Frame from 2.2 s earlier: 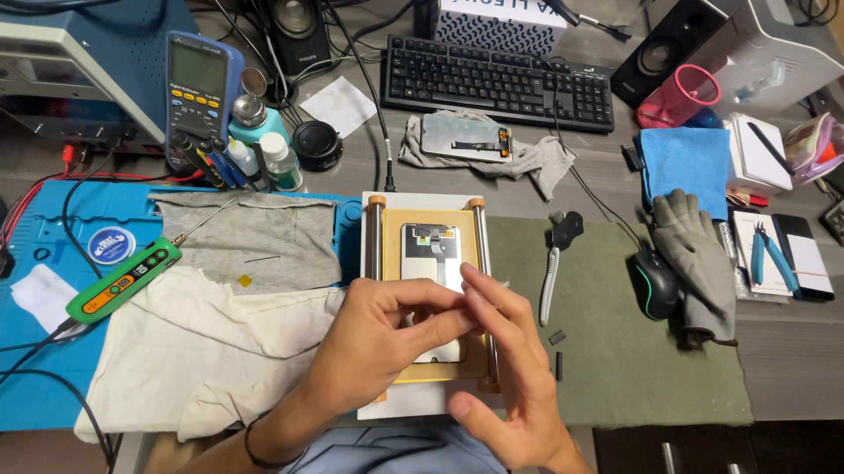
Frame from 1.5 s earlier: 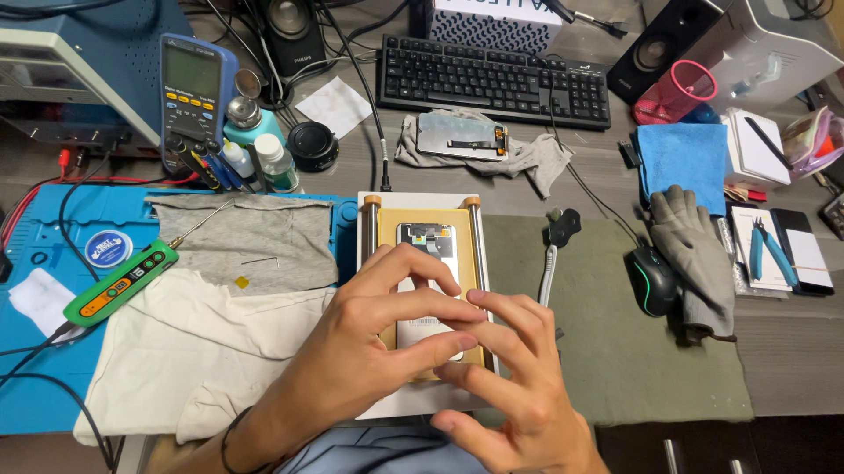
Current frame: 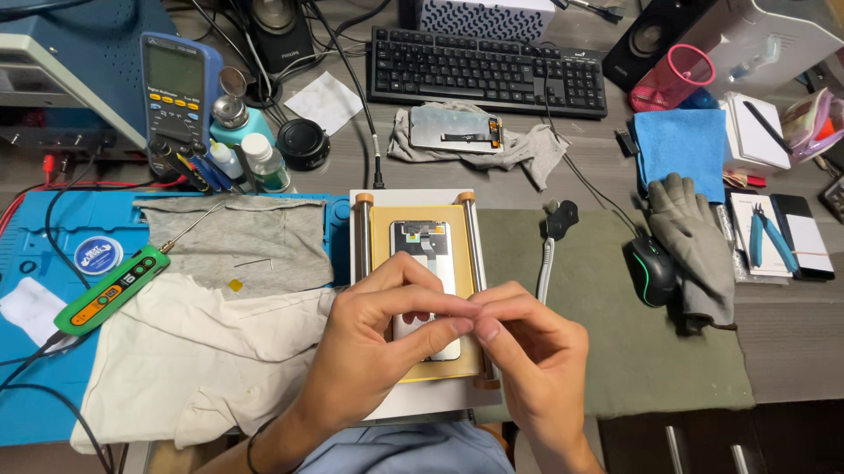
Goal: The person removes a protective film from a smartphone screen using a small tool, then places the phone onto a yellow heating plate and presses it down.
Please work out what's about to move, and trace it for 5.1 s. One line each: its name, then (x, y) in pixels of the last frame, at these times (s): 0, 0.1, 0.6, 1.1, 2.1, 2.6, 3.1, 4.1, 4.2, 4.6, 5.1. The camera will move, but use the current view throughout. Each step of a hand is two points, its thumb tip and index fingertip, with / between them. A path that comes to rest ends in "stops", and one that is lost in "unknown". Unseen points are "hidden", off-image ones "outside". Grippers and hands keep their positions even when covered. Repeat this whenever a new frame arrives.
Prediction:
left hand: (466, 323)/(473, 309) (468, 325)/(475, 303) (477, 358)/(482, 312) (482, 330)/(474, 279) (479, 331)/(461, 306) (493, 365)/(497, 354) (475, 355)/(486, 367) (469, 351)/(471, 363) (462, 348)/(471, 359) (469, 363)/(485, 353) (469, 355)/(485, 352)
right hand: (481, 323)/(472, 328) (484, 327)/(470, 328) (489, 335)/(484, 338) (497, 331)/(491, 341) (482, 337)/(480, 330) (493, 359)/(487, 357) (502, 376)/(483, 353) (485, 359)/(490, 333) (492, 351)/(483, 350) (488, 356)/(490, 351) (480, 351)/(478, 344)

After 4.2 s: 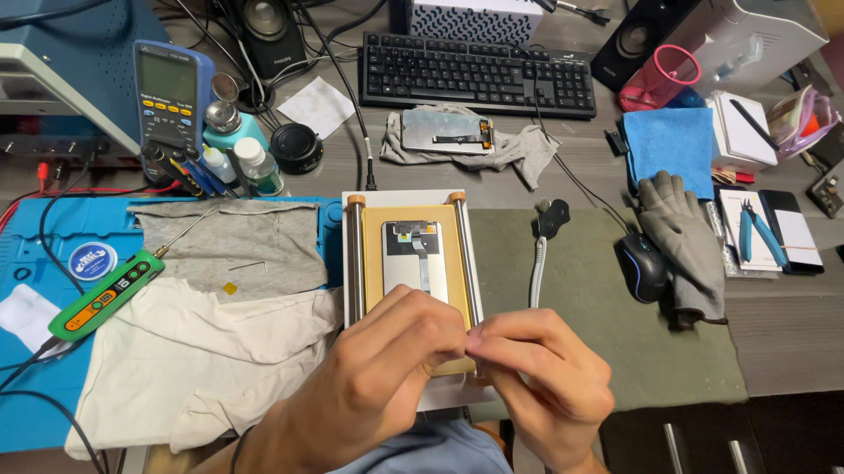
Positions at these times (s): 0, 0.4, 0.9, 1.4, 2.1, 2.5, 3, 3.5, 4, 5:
white-handled toothbrush: (538, 266) (538, 266) (538, 266) (538, 266) (538, 266) (538, 266) (538, 266) (535, 257) (519, 263) (485, 274)
flat dark metal pry tool: (554, 217) (554, 217) (554, 217) (554, 217) (554, 217) (554, 217) (554, 217) (554, 217) (554, 217) (557, 245)
left hand: (449, 341)/(458, 352) (455, 355)/(470, 345) (456, 349)/(471, 345) (455, 367)/(457, 358) (466, 383)/(428, 372) (311, 308)/(304, 322) (308, 310)/(300, 330) (321, 319)/(312, 336) (327, 319)/(314, 342) (330, 321)/(319, 343)
right hand: (481, 345)/(471, 344) (477, 350)/(479, 346) (469, 346)/(467, 339) (466, 364)/(457, 360) (567, 352)/(554, 356) (562, 292)/(560, 302) (593, 286)/(599, 289) (525, 273)/(539, 269) (552, 333)/(549, 323) (546, 249)/(561, 227)

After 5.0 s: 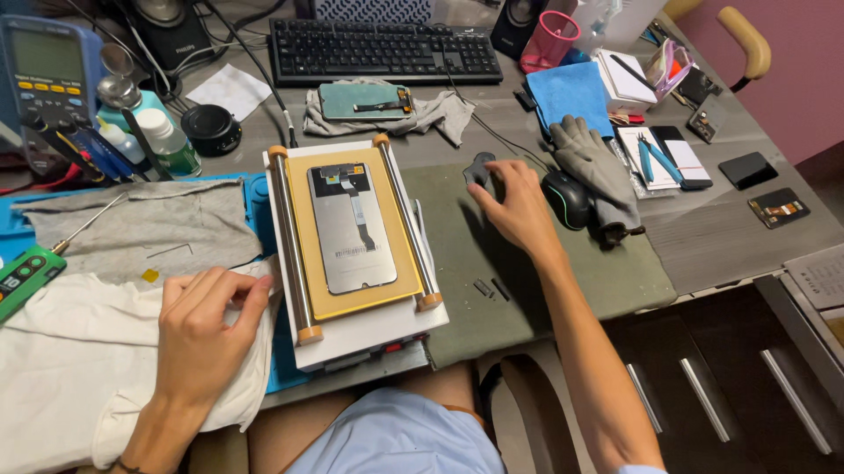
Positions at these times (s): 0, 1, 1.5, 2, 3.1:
flat dark metal pry tool: (479, 170) (434, 224) stops
black wired computer mouse: (567, 199) (570, 194) (540, 204) (532, 214) (559, 244)
left hand: (262, 279)/(254, 304) (269, 280)/(259, 301) (272, 284)/(261, 303) (267, 284)/(258, 302) (255, 272)/(269, 265)
right hand: (473, 187)/(485, 169) (566, 200)/(574, 172) (529, 206)/(532, 182) (524, 215)/(525, 191) (548, 240)/(558, 220)

